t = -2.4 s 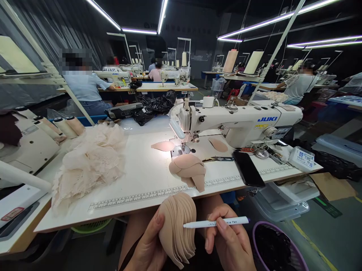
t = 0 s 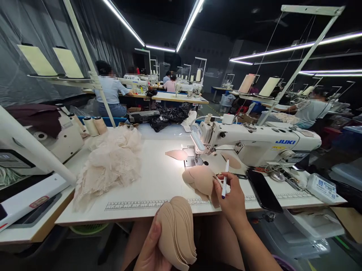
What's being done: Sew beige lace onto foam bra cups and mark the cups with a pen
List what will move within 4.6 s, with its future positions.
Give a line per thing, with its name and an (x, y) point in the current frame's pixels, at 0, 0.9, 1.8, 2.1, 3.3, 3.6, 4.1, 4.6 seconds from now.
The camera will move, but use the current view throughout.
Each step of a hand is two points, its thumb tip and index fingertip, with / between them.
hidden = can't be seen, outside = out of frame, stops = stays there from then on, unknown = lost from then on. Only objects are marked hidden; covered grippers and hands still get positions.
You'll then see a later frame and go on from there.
white marking pen: (226, 178) (218, 220) (219, 225) (217, 227) (231, 234) (227, 235) (206, 217) (216, 218)
fanned stack of beige foam cups: (176, 230) (182, 228) (182, 230) (184, 229) (182, 233) (183, 233) (188, 227) (189, 217)
beige foam bra cup: (204, 181) (208, 188) stops
left hand: (158, 222)/(161, 202) (165, 214)/(168, 201) (166, 214)/(168, 200) (167, 214)/(169, 200) (155, 215)/(176, 205) (159, 216)/(176, 205) (196, 244)/(178, 192) (159, 217)/(184, 205)
right hand: (215, 179)/(221, 174) (219, 211)/(211, 223) (219, 216)/(211, 227) (218, 218)/(209, 228) (232, 226)/(220, 233) (231, 225)/(219, 234) (190, 246)/(191, 208) (199, 231)/(208, 206)

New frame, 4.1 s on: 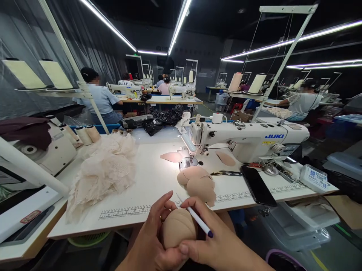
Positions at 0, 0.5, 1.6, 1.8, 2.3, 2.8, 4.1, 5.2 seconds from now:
white marking pen: (197, 218) (207, 218) (229, 213) (219, 213) (220, 213) (216, 216) (213, 223) (211, 226)
fanned stack of beige foam cups: (179, 230) (181, 220) hidden hidden hidden hidden (171, 240) (170, 240)
left hand: (187, 247)/(169, 195) (151, 223)/(176, 208) unknown
right hand: (180, 248)/(182, 211) (189, 233)/(200, 207) (229, 207)/(219, 211) (221, 202)/(212, 213) (221, 203)/(214, 216) (216, 206)/(209, 219) (211, 215)/(203, 230) (209, 218)/(200, 231)

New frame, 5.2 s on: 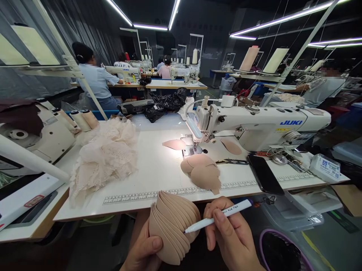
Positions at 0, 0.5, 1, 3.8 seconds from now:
white marking pen: (219, 217) (216, 214) (216, 218) (229, 167)
fanned stack of beige foam cups: (174, 226) (174, 226) (175, 224) (168, 135)
left hand: (162, 236)/(168, 203) (161, 237)/(168, 203) (164, 234)/(168, 200) (173, 127)/(166, 126)
right hand: (217, 209)/(207, 221) (215, 204)/(207, 218) (214, 209)/(205, 223) (220, 159)/(214, 156)

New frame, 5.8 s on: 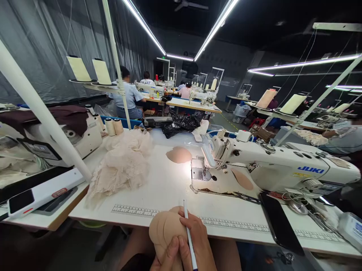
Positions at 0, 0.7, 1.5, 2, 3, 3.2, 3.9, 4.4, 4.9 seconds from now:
white marking pen: (189, 237) (208, 260) outside outside outside outside outside outside outside
loose stack of beige foam cups: (168, 235) outside outside outside outside outside outside outside outside
right hand: (180, 237)/(179, 220) outside/(208, 260) outside outside outside outside outside/(230, 264) outside outside

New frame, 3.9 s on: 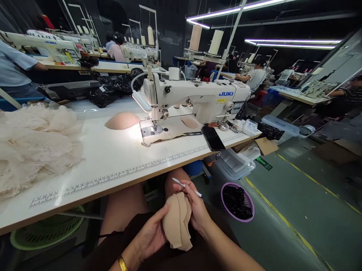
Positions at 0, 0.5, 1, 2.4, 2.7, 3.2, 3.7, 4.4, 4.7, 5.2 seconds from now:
white marking pen: (187, 187) (191, 196) (193, 236) (192, 201) (186, 206) (195, 212) (190, 210) (196, 236) (186, 243) (176, 251)
loose stack of beige foam cups: (178, 221) (171, 234) (164, 224) (172, 246) (174, 246) (171, 242) (168, 235) (162, 227) stops
left hand: (169, 201)/(181, 202) (162, 213)/(173, 207) (150, 211)/(152, 196) (155, 213)/(171, 208) (159, 219)/(172, 213) (157, 217)/(166, 205) (153, 213)/(160, 201) (145, 213)/(149, 197) stops
right hand: (187, 183)/(183, 183) (185, 198)/(183, 191) (175, 230)/(178, 230) (195, 196)/(185, 192) (190, 202)/(179, 197) (182, 215)/(184, 208) (178, 210)/(179, 208) (179, 234)/(182, 234) (173, 240)/(174, 240) (161, 256)/(165, 259)

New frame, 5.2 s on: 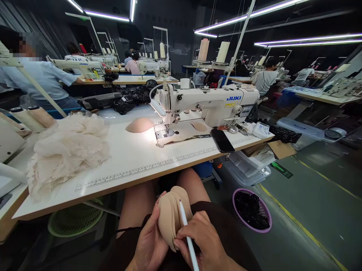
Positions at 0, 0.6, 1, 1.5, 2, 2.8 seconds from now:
white marking pen: (188, 236) (200, 202) (205, 202) (203, 233) (213, 213) (214, 217)
loose stack of beige foam cups: (174, 217) (183, 227) (183, 225) (175, 216) (174, 219) (186, 237)
left hand: (158, 205)/(162, 192) (169, 207)/(179, 205) (168, 208)/(175, 200) (163, 206)/(164, 191) (152, 203)/(166, 194) (169, 222)/(176, 209)
right hand: (176, 239)/(179, 240) (197, 201)/(191, 193) (201, 200)/(196, 192) (191, 228)/(192, 223) (200, 215)/(202, 206) (202, 218)/(201, 212)

